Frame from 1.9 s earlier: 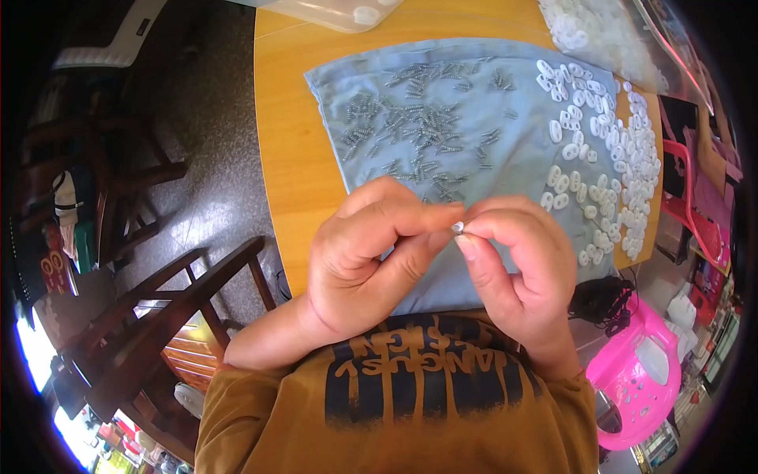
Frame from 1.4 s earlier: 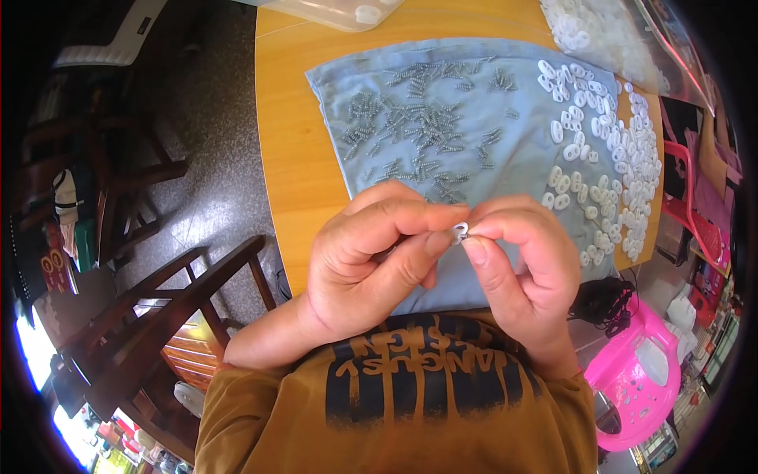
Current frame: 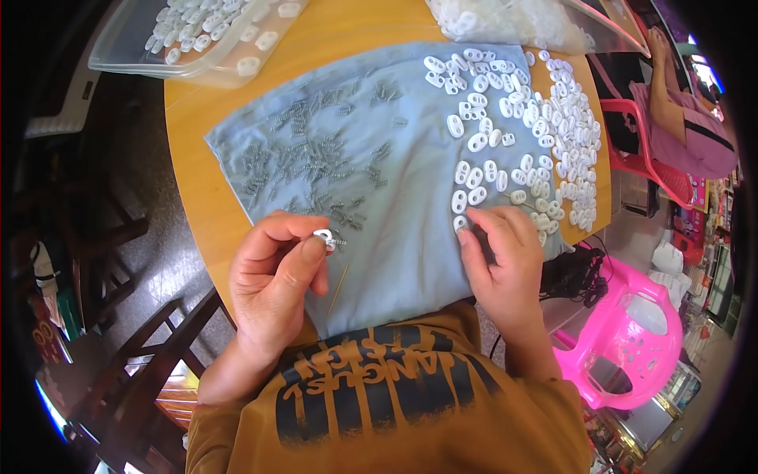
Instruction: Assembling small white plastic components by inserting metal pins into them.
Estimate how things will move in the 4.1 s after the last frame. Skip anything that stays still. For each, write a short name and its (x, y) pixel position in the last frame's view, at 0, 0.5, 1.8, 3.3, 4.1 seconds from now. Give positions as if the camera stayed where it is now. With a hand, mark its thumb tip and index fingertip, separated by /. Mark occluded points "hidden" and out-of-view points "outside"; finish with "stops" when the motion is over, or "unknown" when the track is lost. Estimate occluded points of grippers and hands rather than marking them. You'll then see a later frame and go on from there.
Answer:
small white plastic insert: (323, 239) (331, 244) (335, 252) (358, 257) (360, 265)
white oval plastic shell: (461, 223) (441, 240) (344, 229) (358, 244) (360, 251)
left hand: (314, 245)/(320, 223) (319, 250)/(323, 221) (327, 259)/(323, 241) (350, 272)/(348, 219) (354, 281)/(355, 224)
right hand: (469, 234)/(475, 219) (439, 250)/(442, 223) (363, 238)/(352, 204) (373, 251)/(362, 229) (372, 261)/(365, 240)

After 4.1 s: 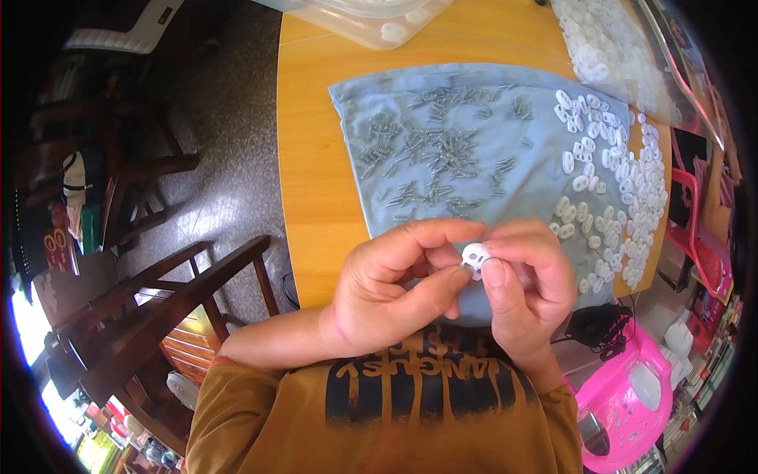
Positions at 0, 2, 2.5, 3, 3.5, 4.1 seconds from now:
small white plastic insert: (471, 268) (487, 284) (486, 285) (477, 288) (471, 270) hidden
white oval plastic shell: (476, 255) (494, 274) (490, 278) (480, 286) (475, 269) hidden
left hand: (460, 281)/(478, 227) (459, 300)/(491, 236) (458, 301)/(488, 246) (460, 298)/(484, 256) (458, 285)/(476, 252) (474, 116)/(473, 70)
right hand: (484, 267)/(490, 246) (483, 307)/(498, 252) (484, 307)/(496, 256) (483, 309)/(491, 270) (473, 285)/(486, 257) (426, 308)/(435, 303)

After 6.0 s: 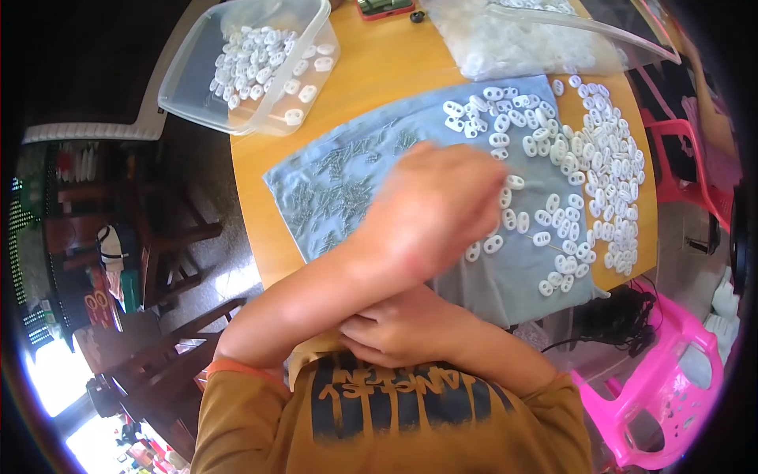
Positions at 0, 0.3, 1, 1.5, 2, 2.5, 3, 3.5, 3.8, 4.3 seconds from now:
small white plastic insert: hidden (332, 219) (327, 204) (324, 210) (322, 217) (335, 218) (341, 217) (344, 219) (345, 221) (340, 226)
left hand: (488, 189)/(497, 181) (322, 217)/(334, 193) (319, 206)/(330, 188) (317, 215)/(327, 191) (318, 226)/(328, 195) (334, 229)/(339, 203) (333, 227)/(339, 204) (335, 227)/(341, 207) (339, 231)/(345, 211) (341, 234)/(339, 207)
right hand: (353, 336)/(360, 328) (357, 321)/(359, 315) (439, 177)/(438, 172) (438, 179)/(440, 175) (351, 223)/(350, 208) (365, 223)/(360, 213) (363, 222)/(359, 215) (361, 224)/(356, 217) (364, 225)/(356, 219) (357, 230)/(354, 219)

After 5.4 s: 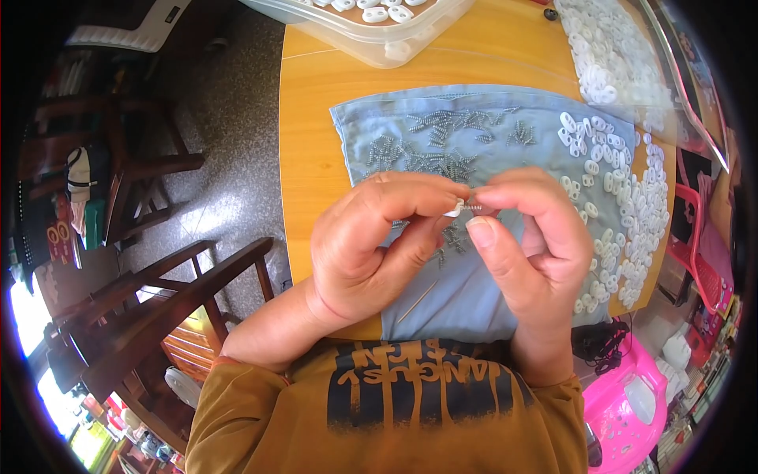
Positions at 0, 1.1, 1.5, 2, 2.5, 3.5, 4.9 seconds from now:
small white plastic insert: (454, 209) (450, 200) (412, 180) (405, 174) (445, 194) (474, 165) (483, 186)
small metal spring pin: (471, 207) (457, 200) (423, 183) (415, 179) (457, 200) (493, 169) (499, 189)
white oval plastic shell: hidden hidden (615, 256) (591, 249) (600, 254) (510, 186) (525, 176)
left hand: (443, 222)/(444, 202) (431, 215)/(446, 191) (400, 183)/(403, 154) (395, 180)/(397, 147) (431, 200)/(437, 174) (460, 175)/(469, 145) (476, 195)/(473, 170)
right hand: (473, 219)/(488, 197) (469, 213)/(469, 209) (474, 231)/(498, 202) (591, 258)/(602, 245) (590, 259)/(602, 239) (507, 207)/(508, 175) (518, 206)/(533, 173)

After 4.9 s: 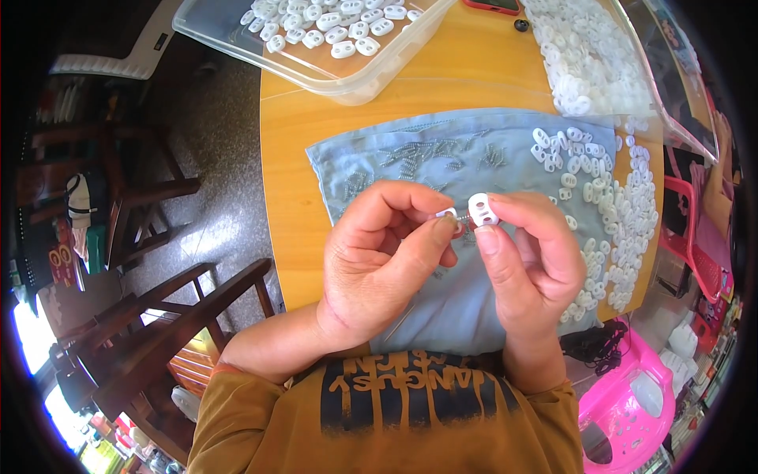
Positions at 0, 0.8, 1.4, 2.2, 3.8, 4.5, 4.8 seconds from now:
small white plastic insert: (448, 218) (451, 219) (466, 226) (478, 247) (475, 259) hidden hidden
white oval plastic shell: (482, 210) (468, 215) (478, 217) (485, 238) (484, 260) hidden hidden
left hand: (442, 227)/(437, 204) (445, 231)/(444, 208) (452, 247)/(458, 181) (458, 268)/(469, 205) (453, 278)/(457, 238) outside unknown
right hand: (482, 234)/(494, 204) (475, 233)/(478, 207) (477, 240)/(488, 205) (475, 262)/(484, 212) (473, 274)/(484, 243) (393, 336)/(417, 328) (359, 359)/(371, 339)

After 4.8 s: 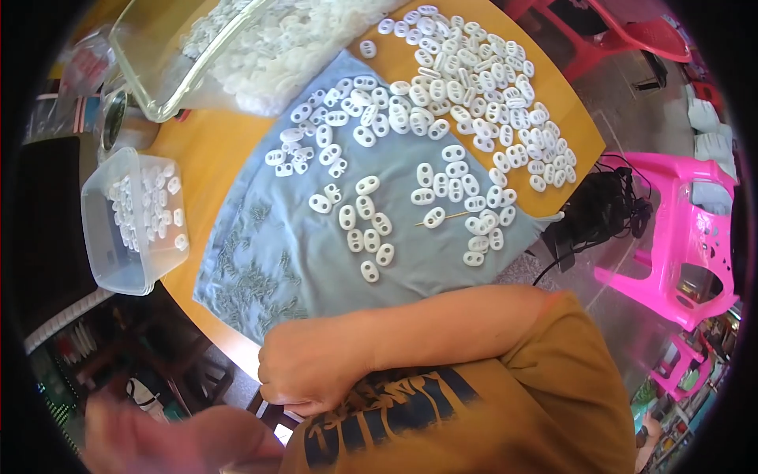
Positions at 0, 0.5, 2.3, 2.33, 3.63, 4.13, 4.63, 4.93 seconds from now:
small white plastic insert: (333, 193) (333, 193) (221, 308) (221, 306) (241, 313) (258, 307) (266, 302) (266, 300)
right hand: (296, 400)/(297, 382) (290, 378)/(293, 365) (265, 235)/(254, 227) (269, 225)/(257, 218) (266, 297)/(252, 291) (272, 303)/(257, 297) (273, 301)/(254, 306) (269, 302)/(256, 304)

